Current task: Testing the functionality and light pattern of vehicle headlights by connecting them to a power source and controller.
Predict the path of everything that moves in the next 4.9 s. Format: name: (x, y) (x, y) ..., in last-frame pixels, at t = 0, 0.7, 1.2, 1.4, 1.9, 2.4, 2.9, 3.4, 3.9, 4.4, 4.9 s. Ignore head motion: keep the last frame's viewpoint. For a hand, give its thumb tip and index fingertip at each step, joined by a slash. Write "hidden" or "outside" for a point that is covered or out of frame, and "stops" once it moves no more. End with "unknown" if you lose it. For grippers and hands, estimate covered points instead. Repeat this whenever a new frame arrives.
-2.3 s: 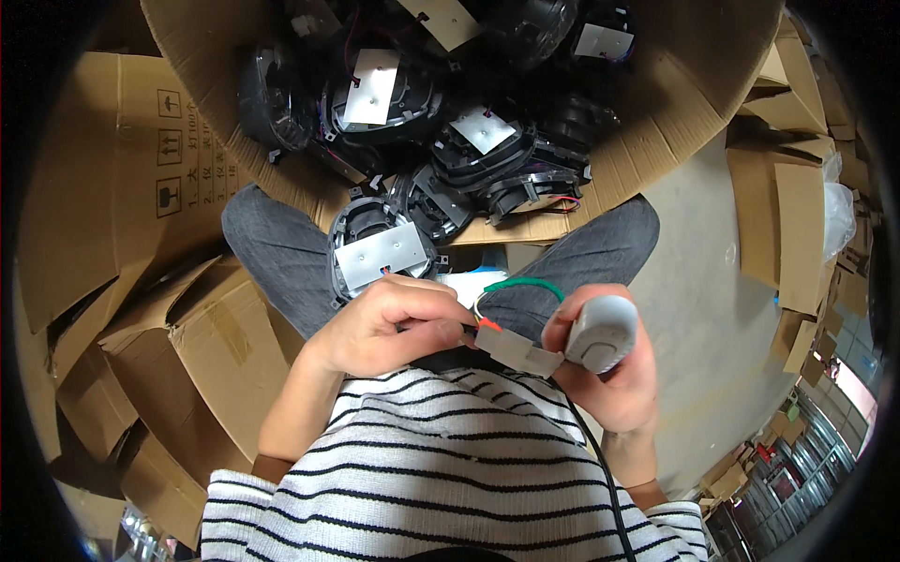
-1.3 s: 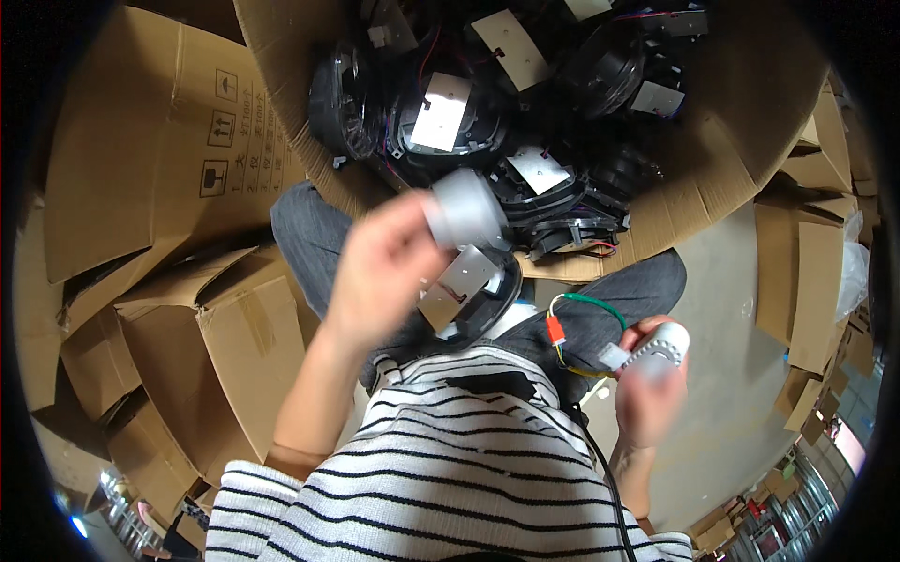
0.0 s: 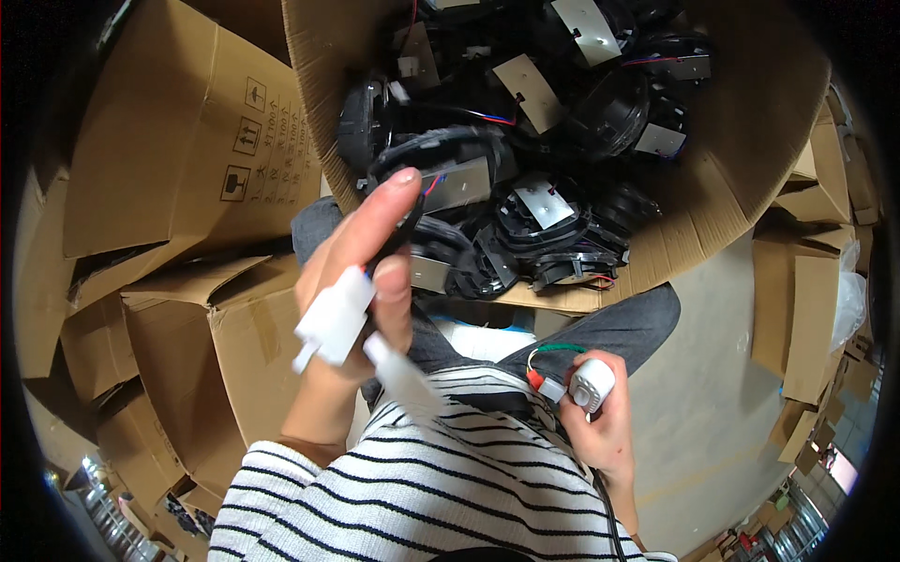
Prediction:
white switch controller with test leads: (591, 385) (640, 395) (619, 400) (620, 399) (650, 389) (653, 393) (633, 382) (624, 387) (620, 388) (610, 387) (634, 418)
black headlight with metal plate: (432, 264) (513, 301) (509, 305) (505, 305) (543, 308) (544, 301) (543, 311) (533, 312) (538, 311) (557, 314) (525, 333)
black headlight with metal plate: (444, 174) (458, 281) (453, 285) (448, 283) (506, 282) (470, 284) (476, 290) (470, 300) (468, 299) (499, 267) (507, 292)
black headlight with metal plate: (541, 211) (541, 211) (541, 211) (541, 211) (541, 211) (554, 218) (552, 220) (552, 223) (555, 228) (562, 219) (555, 293)
left hand: (402, 256)/(401, 185) (519, 370)/(574, 335) (522, 389)/(562, 364) (528, 395)/(561, 374) (499, 373)/(520, 337) (551, 177)/(548, 187) (566, 202)/(547, 199) (562, 189)/(550, 184) (560, 200)/(554, 188) (532, 275)/(545, 254) (529, 405)/(567, 387)
right hand: (567, 394)/(579, 361) (589, 411)/(623, 366) (587, 420)/(608, 375) (598, 421)/(608, 373) (668, 400)/(635, 365) (669, 397)/(636, 371) (636, 388)/(617, 362) (622, 393)/(608, 368) (616, 393)/(606, 370) (600, 394)/(596, 371) (596, 433)/(623, 395)

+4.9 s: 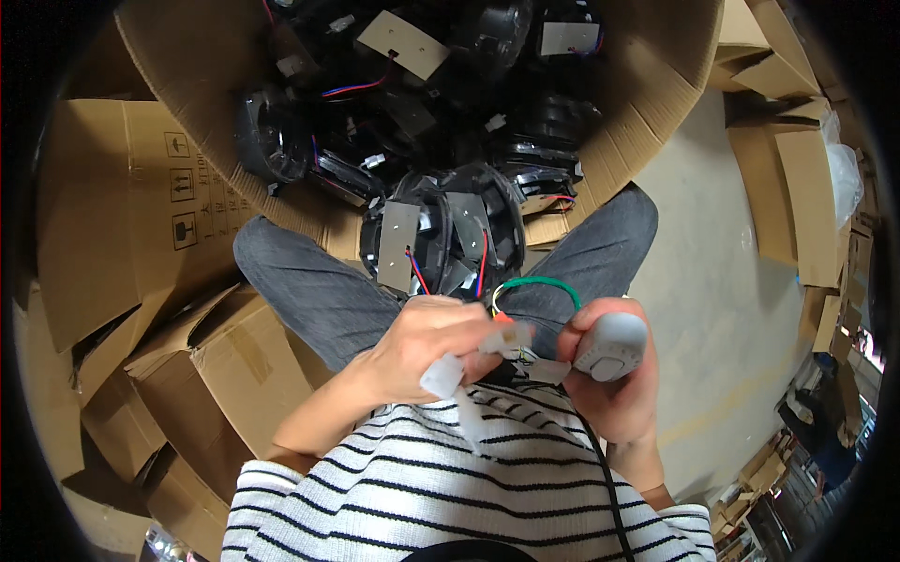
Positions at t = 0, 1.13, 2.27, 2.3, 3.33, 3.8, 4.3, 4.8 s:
white switch controller with test leads: (610, 347) (593, 386) (594, 369) (599, 367) (672, 360) (652, 370) (624, 363) (616, 355)
black headlight with metal plate: (450, 278) (444, 305) (434, 310) (437, 307) (458, 296) (458, 294) (501, 309) hidden
black headlight with metal plate: (406, 239) (444, 238) (441, 244) (443, 244) (431, 209) (434, 204) (449, 202) (369, 243)
black headlight with metal plate: (481, 225) (508, 278) (508, 279) (509, 279) (521, 263) (524, 263) (552, 242) (494, 247)
black headlight with metal plate: (539, 187) (539, 187) (539, 187) (539, 187) (517, 177) (517, 175) (519, 182) (415, 193)
left hand: (482, 357)/(515, 326) (495, 411)/(478, 402) (497, 411)/(495, 400) (497, 412)/(498, 400) (553, 205)/(548, 193) (534, 201)/(533, 193) (524, 233)/(527, 210) (451, 273)/(451, 224)
right hand: (570, 373)/(584, 322) (560, 414)/(565, 355) (573, 389)/(581, 343) (576, 387)/(584, 339) (652, 377)/(665, 340) (630, 385)/(641, 353) (599, 385)/(609, 349) (586, 374)/(599, 335)

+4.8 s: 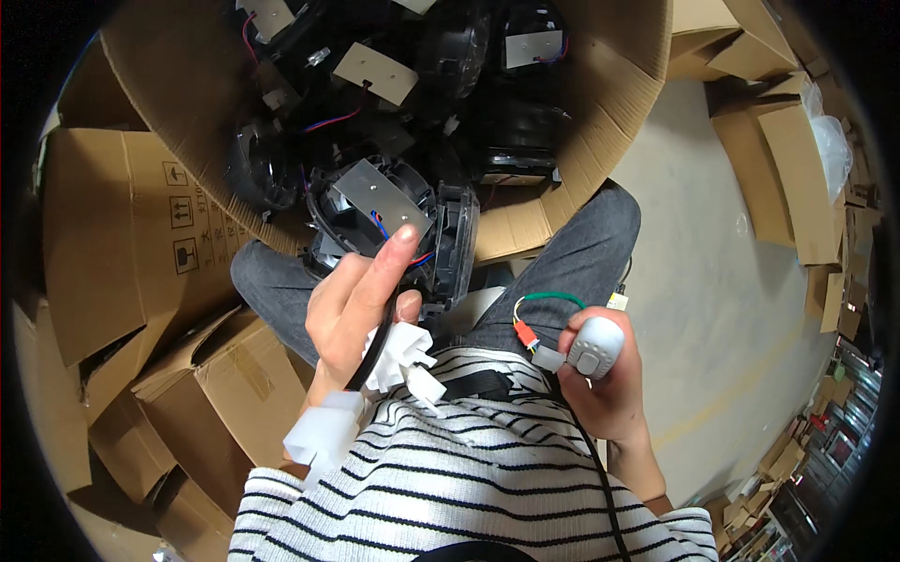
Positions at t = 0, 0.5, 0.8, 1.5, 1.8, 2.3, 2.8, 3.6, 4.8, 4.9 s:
white switch controller with test leads: (595, 347) (585, 358) (646, 357) (611, 359) (609, 345) (635, 335) (578, 342) (562, 326) (555, 312) (555, 310)
black headlight with metal plate: (335, 250) (335, 275) (347, 274) (347, 274) (344, 272) (308, 318) hidden hidden hidden hidden
black headlight with metal plate: (450, 246) (451, 279) (471, 289) (470, 280) (468, 286) (408, 336) (182, 456) hidden hidden hidden
black headlight with metal plate: (377, 204) (381, 242) (401, 249) (395, 247) (397, 246) (347, 263) (141, 431) hidden hidden hidden
black headlight with metal plate: hidden hidden hidden hidden hidden hidden (415, 236) (415, 236) (403, 261) (404, 259)
left hand: (414, 274)/(404, 227) (444, 345)/(447, 298) (455, 388)/(477, 332) (459, 364)/(494, 331) (462, 366)/(496, 329) (198, 414)/(194, 353) (116, 496)/(106, 484) (241, 331)/(242, 315) (405, 231)/(396, 233) (402, 232)/(395, 234)
right hand: (567, 369)/(574, 327) (552, 374)/(559, 329) (584, 400)/(604, 336) (574, 391)/(583, 336) (592, 375)/(586, 326) (645, 344)/(617, 308) (557, 365)/(555, 325) (540, 352)/(541, 308) (543, 328)/(542, 292) (542, 327)/(542, 290)

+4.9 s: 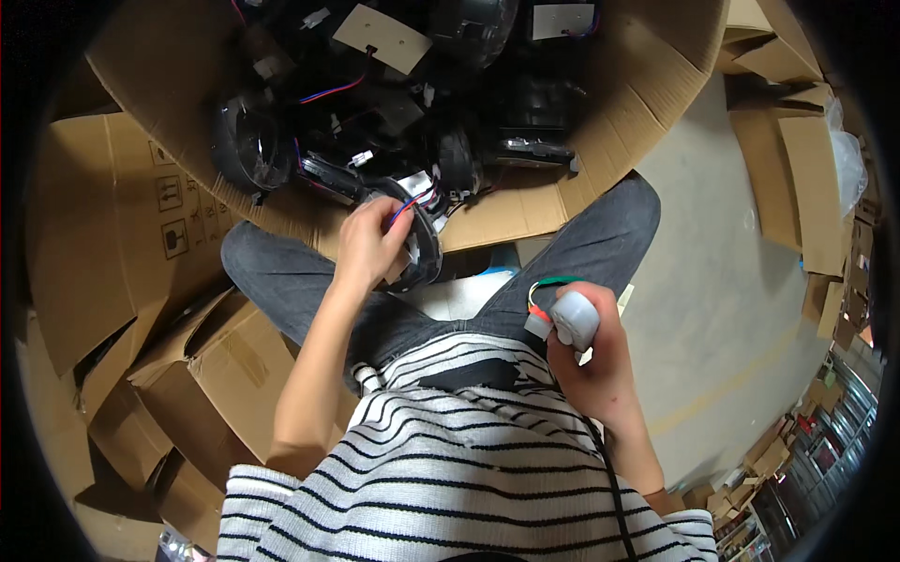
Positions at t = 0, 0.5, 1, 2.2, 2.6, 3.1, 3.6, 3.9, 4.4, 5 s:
white switch controller with test leads: (574, 319) (577, 329) (582, 352) (584, 327) (601, 313) (582, 329) (628, 334) (602, 329) (578, 326) (583, 339)
black headlight with metal plate: (406, 246) (438, 243) (422, 269) (424, 269) (447, 241) (453, 264) (450, 295) (430, 288) (418, 265) (377, 281)
black headlight with metal plate: (416, 190) (416, 190) (416, 190) (416, 190) (416, 190) (416, 190) (416, 190) (416, 190) (387, 203) (406, 242)
left hand: (404, 216)/(396, 216) (439, 259)/(435, 213) (467, 334)/(483, 272) (490, 268)/(496, 229) (501, 288)/(538, 257) (514, 318)/(536, 284) (428, 269)/(462, 277) (416, 138)/(429, 144) (442, 143)/(437, 135) (449, 323)/(470, 285)
right hand: (558, 335)/(562, 298) (554, 346)/(554, 304) (541, 383)/(545, 329) (540, 354)/(554, 309) (562, 333)/(577, 293) (572, 345)/(568, 310) (596, 356)/(603, 315) (569, 346)/(584, 304) (552, 342)/(564, 301) (545, 367)/(550, 317)

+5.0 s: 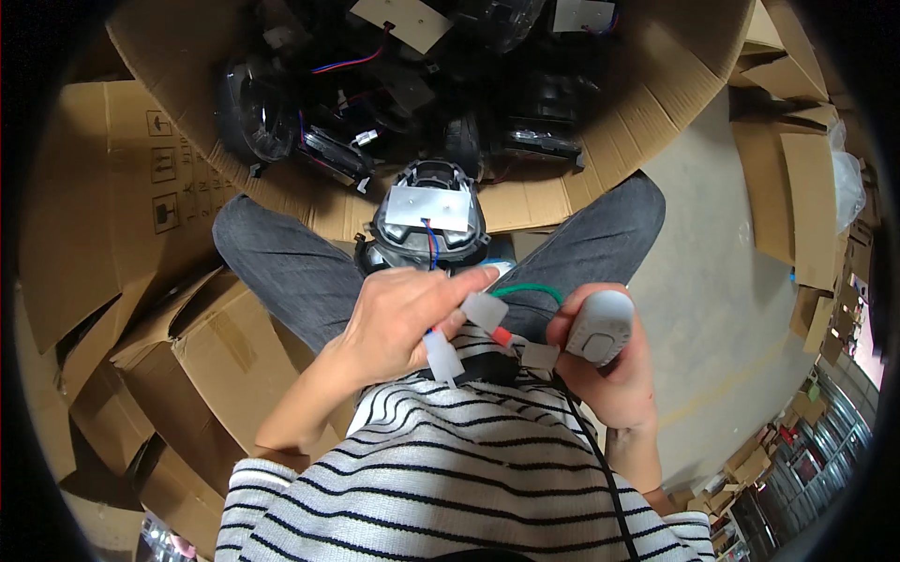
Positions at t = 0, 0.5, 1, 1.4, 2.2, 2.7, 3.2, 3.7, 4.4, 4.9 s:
white switch controller with test leads: (599, 329) (593, 332) (582, 321) (565, 322) (647, 312) (647, 308) (638, 308) (628, 312) (663, 351) (656, 352)
black headlight with metal plate: (387, 257) (410, 269) (398, 271) (399, 275) (350, 225) (350, 223) (356, 220) (389, 218) (458, 244) (472, 261)
black headlight with metal plate: (429, 214) (455, 239) (445, 242) (448, 244) (424, 177) (421, 177) (437, 175) (502, 233) (519, 230) (541, 238)
black headlight with metal plate: (540, 142) (540, 142) (540, 142) (540, 142) (540, 142) (540, 142) (544, 147) (559, 159) (586, 205) (591, 203)
left hand: (459, 307)/(485, 267) (469, 340)/(496, 294) (470, 345)/(501, 298) (473, 346)/(485, 296) (479, 200)/(476, 196) (478, 192)/(478, 184) (480, 201)/(483, 189) (499, 213)/(524, 209) (552, 336)/(578, 300) (558, 316)/(580, 289)
right hand: (558, 357)/(568, 304) (547, 365)/(564, 307) (557, 348)/(561, 303) (576, 324)/(548, 304) (677, 305)/(626, 292) (669, 306)/(624, 292) (655, 305)/(614, 293) (611, 321)/(604, 295) (608, 380)/(640, 323) (612, 364)/(643, 327)

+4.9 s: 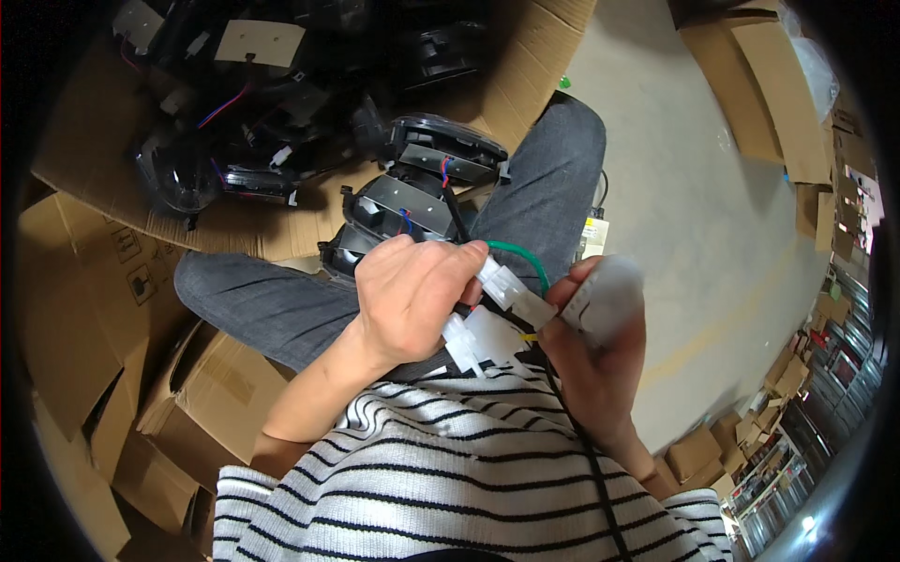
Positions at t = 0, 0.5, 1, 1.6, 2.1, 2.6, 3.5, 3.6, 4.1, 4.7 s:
white switch controller with test leads: (605, 299) (610, 287) (592, 282) (584, 278) (646, 272) (596, 281) (540, 325) (546, 329) (528, 351) (494, 345)
black headlight with metal plate: (352, 253) (376, 267) (379, 272) (368, 274) (339, 276) (302, 247) (273, 273) (295, 262) (258, 269) (252, 279)
black headlight with metal plate: (401, 208) (406, 198) (398, 204) (385, 208) (337, 208) (294, 192) (310, 244) (346, 228) (306, 221) (290, 206)
black headlight with metal plate: (446, 149) (468, 133) (461, 138) (446, 135) (369, 146) (356, 168) (340, 210) (386, 221) (370, 228) (370, 230)
left hand: (474, 283)/(480, 249) (499, 249)/(509, 221) (503, 267)/(506, 239) (488, 271)/(507, 238) (208, 175)/(244, 180) (192, 112)/(212, 102) (395, 363)/(394, 357) (408, 391)/(400, 385) (404, 398)/(405, 389) (400, 390)/(400, 374)
right hand: (551, 324)/(579, 273) (558, 304)/(584, 267) (551, 293)/(573, 260) (600, 273)/(569, 254) (679, 264)/(628, 246) (567, 312)/(569, 256) (506, 359)/(497, 298) (504, 371)/(492, 302) (498, 388)/(484, 322) (478, 384)/(455, 327)

